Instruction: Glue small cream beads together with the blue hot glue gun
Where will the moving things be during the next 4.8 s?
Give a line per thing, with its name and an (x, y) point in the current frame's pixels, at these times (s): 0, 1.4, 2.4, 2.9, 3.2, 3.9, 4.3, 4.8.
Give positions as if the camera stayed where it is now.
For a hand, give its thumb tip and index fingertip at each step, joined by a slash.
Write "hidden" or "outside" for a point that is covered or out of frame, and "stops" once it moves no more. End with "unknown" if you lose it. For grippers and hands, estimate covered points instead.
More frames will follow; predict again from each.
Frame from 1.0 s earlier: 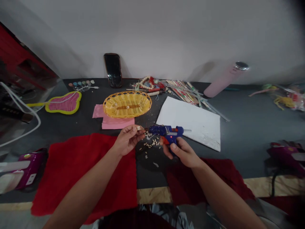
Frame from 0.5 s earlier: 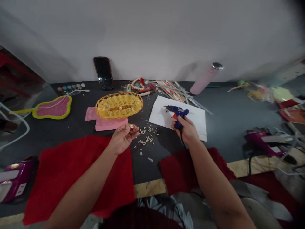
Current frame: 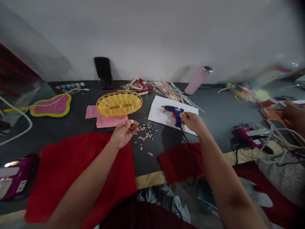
cluster of glued cream beads: (132, 122) (133, 122) (135, 123) (142, 129) stops
single small cream bead: hidden hidden (139, 136) (143, 129) (143, 130) (143, 131) hidden hidden
left hand: (132, 123)/(133, 123) (132, 123)/(134, 124) (134, 124)/(136, 124) (141, 129)/(142, 129) (141, 130)/(142, 129) (141, 131)/(142, 130) (140, 130)/(142, 130) (143, 131)/(144, 131)
right hand: (180, 114)/(182, 117) (143, 139)/(142, 140) (142, 136)/(141, 136) (146, 131)/(144, 130) (146, 131)/(144, 130) (146, 132)/(144, 132) (145, 133)/(144, 125) (147, 132)/(143, 129)

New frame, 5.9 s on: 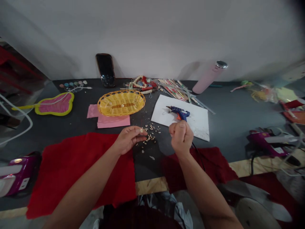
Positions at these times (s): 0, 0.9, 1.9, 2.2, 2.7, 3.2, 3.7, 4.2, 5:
cluster of glued cream beads: (142, 130) (144, 133) (146, 135) (145, 136) (145, 135) (146, 136) (143, 133) (146, 137) (151, 133)
left hand: (142, 129)/(143, 132) (145, 136)/(147, 134) (144, 135)/(147, 136) (144, 136)/(148, 136) (145, 136)/(147, 134) (146, 137)/(147, 136) (145, 137)/(145, 138) stops
right hand: (179, 124)/(172, 134) (147, 137)/(143, 133) (148, 138)/(145, 134) (147, 138)/(144, 133) (148, 138)/(143, 133) (147, 138)/(143, 135) (147, 139)/(142, 134) (146, 140)/(144, 134) (151, 135)/(149, 131)

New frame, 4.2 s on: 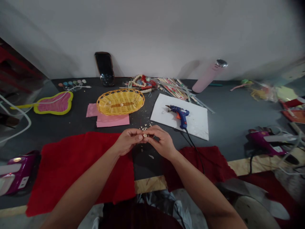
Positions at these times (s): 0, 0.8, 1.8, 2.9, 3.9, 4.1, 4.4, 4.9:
cluster of glued cream beads: (145, 135) (150, 132) (143, 135) (142, 132) (143, 134) (144, 134) (143, 134) (144, 137)
right hand: (145, 139)/(143, 133) (150, 134)/(148, 130) (146, 137)/(141, 134) (152, 131)/(148, 130) (150, 134)/(144, 130) (153, 131)/(148, 130) (144, 139)/(144, 131) (146, 138)/(141, 135)

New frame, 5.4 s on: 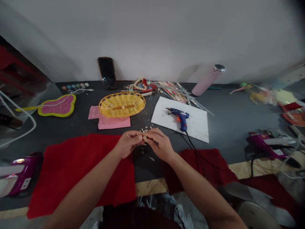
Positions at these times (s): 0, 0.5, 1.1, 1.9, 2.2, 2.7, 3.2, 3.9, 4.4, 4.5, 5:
right hand: (147, 138)/(141, 134) (146, 140)/(143, 137) (147, 139)/(142, 136) (147, 138)/(142, 135) (147, 138)/(141, 135) (150, 135)/(145, 131) (146, 139)/(145, 144) (150, 135)/(151, 142) (150, 134)/(147, 132) (148, 135)/(144, 135) (148, 138)/(143, 133)

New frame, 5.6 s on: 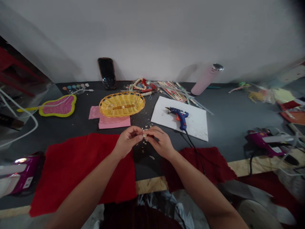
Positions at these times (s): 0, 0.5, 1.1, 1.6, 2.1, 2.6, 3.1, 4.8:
cluster of glued cream beads: (144, 135) (144, 136) (144, 138) (145, 137) (144, 134) (118, 114) hidden hidden
left hand: (143, 137)/(142, 132) (143, 137)/(145, 137) (144, 138)/(144, 141) (144, 139)/(146, 137) (142, 135)/(144, 134) (120, 117)/(119, 114) (113, 116)/(113, 110) (136, 128)/(137, 126)
right hand: (147, 137)/(143, 133) (145, 138)/(142, 134) (144, 140)/(143, 137) (145, 140)/(143, 136) (149, 135)/(146, 134) (154, 133)/(156, 140) (159, 128)/(158, 136) (153, 125)/(153, 137)

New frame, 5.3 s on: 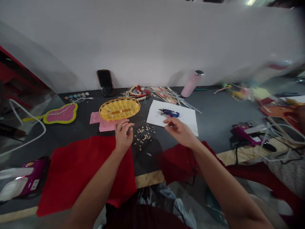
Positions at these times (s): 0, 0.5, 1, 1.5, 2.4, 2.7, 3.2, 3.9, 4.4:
blue hot glue gun: (172, 114) (172, 114) (172, 114) (172, 116) (185, 111) (179, 111) (177, 113) (174, 112) (174, 112)
left hand: (131, 128)/(134, 125) (132, 129)/(135, 126) (131, 129)/(134, 127) (131, 128)/(135, 128) (171, 135)/(169, 126) (170, 133)/(167, 124) (137, 127)/(140, 120) (135, 132)/(140, 130) (133, 132)/(138, 133)
right hand: (169, 129)/(167, 123) (193, 141)/(191, 138) (184, 142)/(186, 145) (173, 121)/(179, 128) (187, 119)/(190, 124) (181, 119)/(183, 122) (179, 117)/(183, 120) (154, 129)/(149, 130) (151, 130)/(148, 129)

